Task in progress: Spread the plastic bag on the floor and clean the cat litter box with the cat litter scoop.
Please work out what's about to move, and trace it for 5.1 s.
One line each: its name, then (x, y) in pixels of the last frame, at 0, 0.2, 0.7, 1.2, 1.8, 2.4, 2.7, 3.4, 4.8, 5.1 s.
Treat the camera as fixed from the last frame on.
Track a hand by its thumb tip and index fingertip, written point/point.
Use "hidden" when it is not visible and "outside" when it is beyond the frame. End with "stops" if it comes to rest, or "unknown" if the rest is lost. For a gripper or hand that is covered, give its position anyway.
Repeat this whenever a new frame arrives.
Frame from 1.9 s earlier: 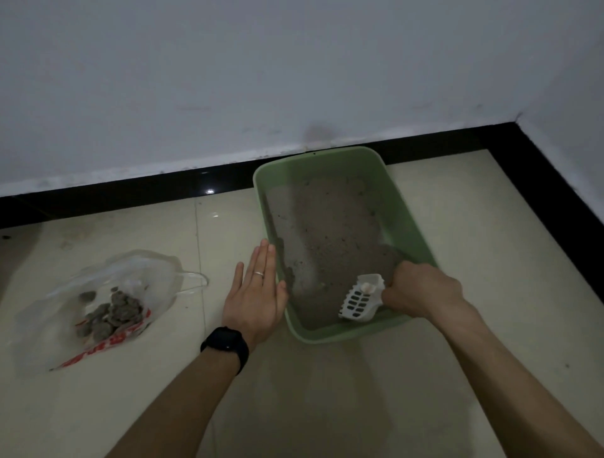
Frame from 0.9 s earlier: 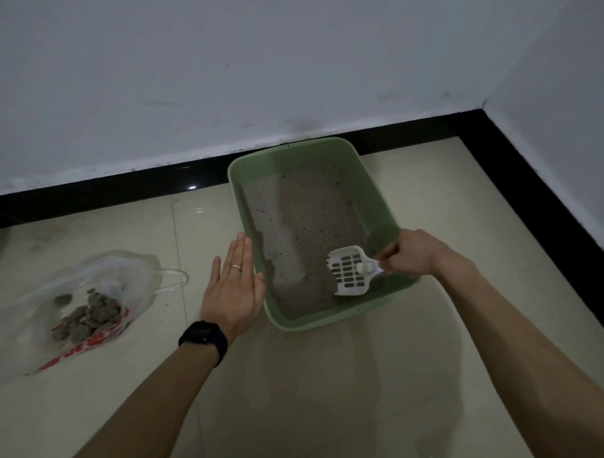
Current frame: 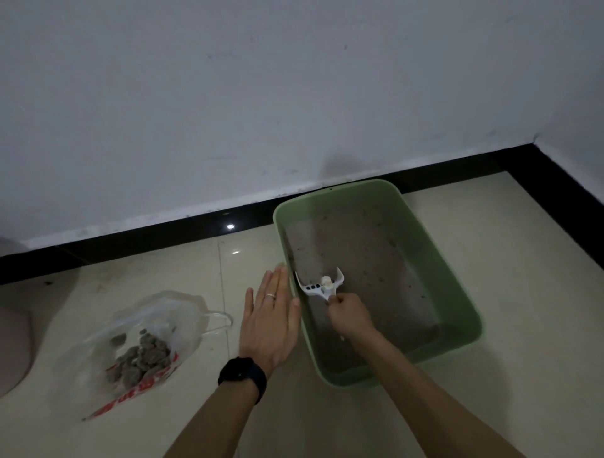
white slotted litter scoop: (320, 282) (314, 263) (316, 251) (353, 253) (354, 274) (200, 296) (124, 337) (140, 320) (351, 293) (325, 259)
left hand: (295, 298)/(284, 266) (295, 294)/(287, 260) (297, 291)/(286, 259) (300, 301)/(287, 270) (305, 317)/(290, 283) (92, 357)/(57, 321) (65, 393)/(33, 348) (89, 377)/(63, 341) (317, 305)/(287, 262) (318, 303)/(288, 261)
right hand: (332, 297)/(325, 311) (319, 270)/(313, 289) (325, 272)/(317, 283) (370, 285)/(366, 307) (379, 307)/(374, 331) (238, 316)/(228, 332) (157, 346)/(163, 347) (177, 334)/(177, 332) (367, 303)/(370, 315) (334, 268)/(334, 279)

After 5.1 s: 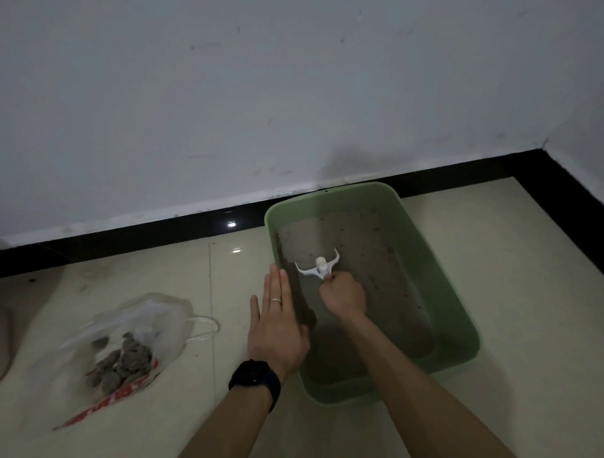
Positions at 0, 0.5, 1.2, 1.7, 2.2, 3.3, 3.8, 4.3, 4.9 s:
white slotted litter scoop: (318, 265) (320, 257) (353, 278) (331, 279) (172, 285) (181, 300) (420, 318) (392, 278) (366, 240)
left hand: (307, 313)/(276, 268) (303, 313)/(274, 268) (297, 324)/(277, 287) (258, 329)/(246, 289) (88, 356)/(67, 317) (114, 352)/(92, 310) (297, 311)/(277, 271) (315, 305)/(277, 258) (308, 312)/(286, 262)
right hand: (327, 275)/(326, 286) (336, 279)/(327, 283) (379, 318)/(370, 338) (358, 319)/(347, 339) (215, 316)/(205, 339) (215, 327)/(210, 329) (440, 341)/(439, 360) (403, 295)/(400, 304) (374, 259)/(374, 247)

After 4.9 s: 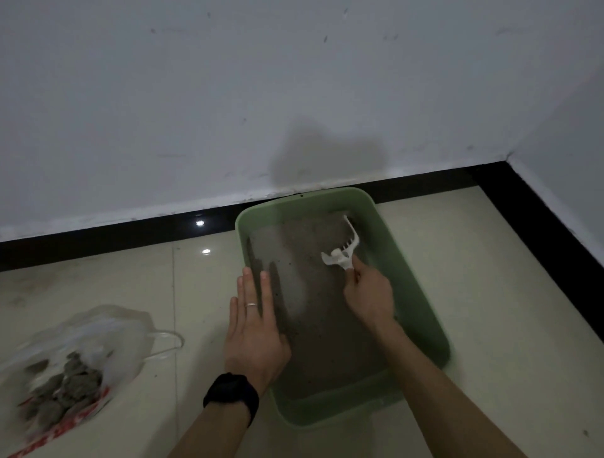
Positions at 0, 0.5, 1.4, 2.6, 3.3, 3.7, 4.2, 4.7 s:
white slotted litter scoop: (342, 249) (371, 278) (347, 238) (161, 338) outside outside (100, 369) (92, 324)
left hand: (281, 326)/(259, 274) (279, 326)/(253, 273) (283, 324)/(257, 269) (107, 353)/(90, 302) outside outside outside (25, 422)/(20, 375)
right hand: (350, 269)/(350, 256) (392, 295)/(386, 302) (372, 269)/(373, 257) (251, 345)/(244, 325) (80, 408)/(61, 386) (90, 395)/(75, 374) (179, 375)/(179, 355) (159, 332)/(159, 318)

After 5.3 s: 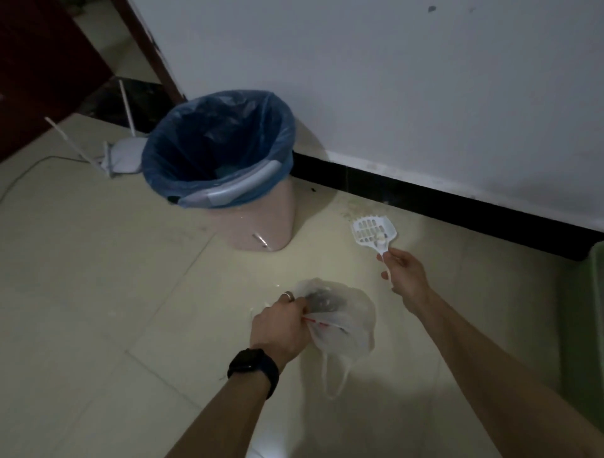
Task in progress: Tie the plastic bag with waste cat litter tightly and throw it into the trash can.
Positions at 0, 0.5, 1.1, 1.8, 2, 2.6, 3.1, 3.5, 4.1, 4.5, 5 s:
translucent plastic bag with red print: (332, 319) (337, 325) (325, 323) (319, 331) (325, 333) (321, 335) (341, 342) (375, 348) (366, 366) (367, 372) (377, 370)
left hand: (303, 313)/(306, 307) (303, 333)/(310, 331) (273, 344)/(268, 322) (281, 325)/(265, 318) (298, 328)/(280, 329) (281, 325)/(267, 312) (335, 284)/(353, 246) (381, 286)/(376, 291) (373, 271)/(378, 267) (366, 252)/(370, 254) (375, 326)/(365, 335)
right hand: (384, 251)/(385, 249) (354, 283)/(365, 267) (351, 356)/(350, 367) (359, 340)/(393, 341) (360, 344)/(389, 339) (369, 327)/(391, 354) (344, 275)/(357, 289) (401, 284)/(396, 267) (385, 295)/(370, 297) (361, 301)/(350, 325) (392, 303)/(386, 320)

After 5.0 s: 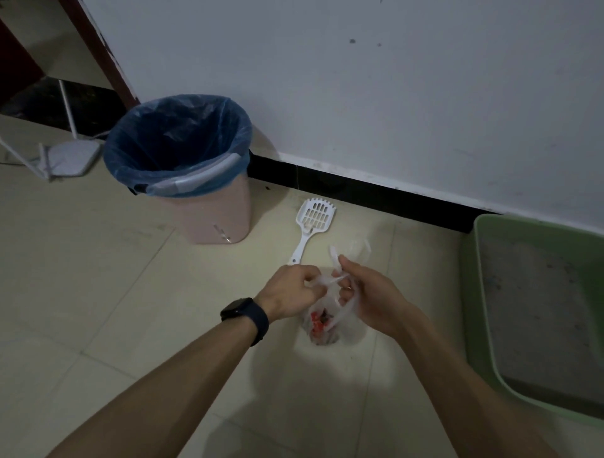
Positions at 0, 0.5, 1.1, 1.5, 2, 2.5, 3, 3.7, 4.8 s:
translucent plastic bag with red print: (328, 316) (332, 316) (321, 317) (316, 326) (316, 333) (318, 328) (315, 314) (313, 339) (317, 337)
left hand: (325, 283)/(317, 292) (334, 281)/(338, 290) (309, 257)/(315, 262) (239, 297)/(250, 299) (236, 320)/(242, 323) (299, 315)/(303, 329) (291, 286)/(306, 296) (291, 319)/(305, 336) (326, 314)/(324, 314)
right hand: (336, 260)/(332, 274) (351, 287)/(351, 282) (337, 271)/(331, 265) (361, 331)/(360, 344) (371, 342)/(367, 348) (325, 336)/(322, 333) (332, 295)/(326, 303) (333, 331)/(326, 329) (331, 300)/(322, 305)

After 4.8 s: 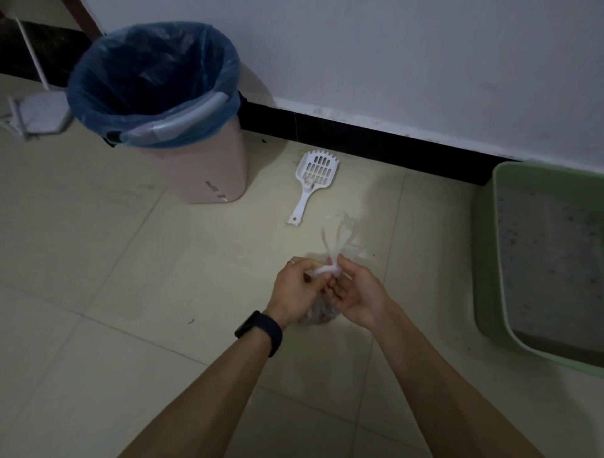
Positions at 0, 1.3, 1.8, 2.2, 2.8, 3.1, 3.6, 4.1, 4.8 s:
translucent plastic bag with red print: (321, 296) (319, 299) (315, 298) (317, 299) (324, 295) (310, 283) (222, 171) (142, 93) (176, 123)
left hand: (329, 273)/(328, 272) (317, 273)/(322, 276) (290, 276)/(291, 279) (297, 282)/(296, 282) (315, 301)/(320, 292) (298, 264)/(305, 261) (204, 119)/(206, 116) (110, 43)/(127, 35) (122, 86)/(113, 64)
right hand: (335, 258)/(325, 263) (326, 274)/(329, 276) (341, 288)/(346, 298) (348, 289)/(353, 300) (341, 302)/(338, 307) (331, 265)/(325, 271) (257, 163)/(254, 154) (154, 80)/(201, 44) (161, 89)/(205, 60)

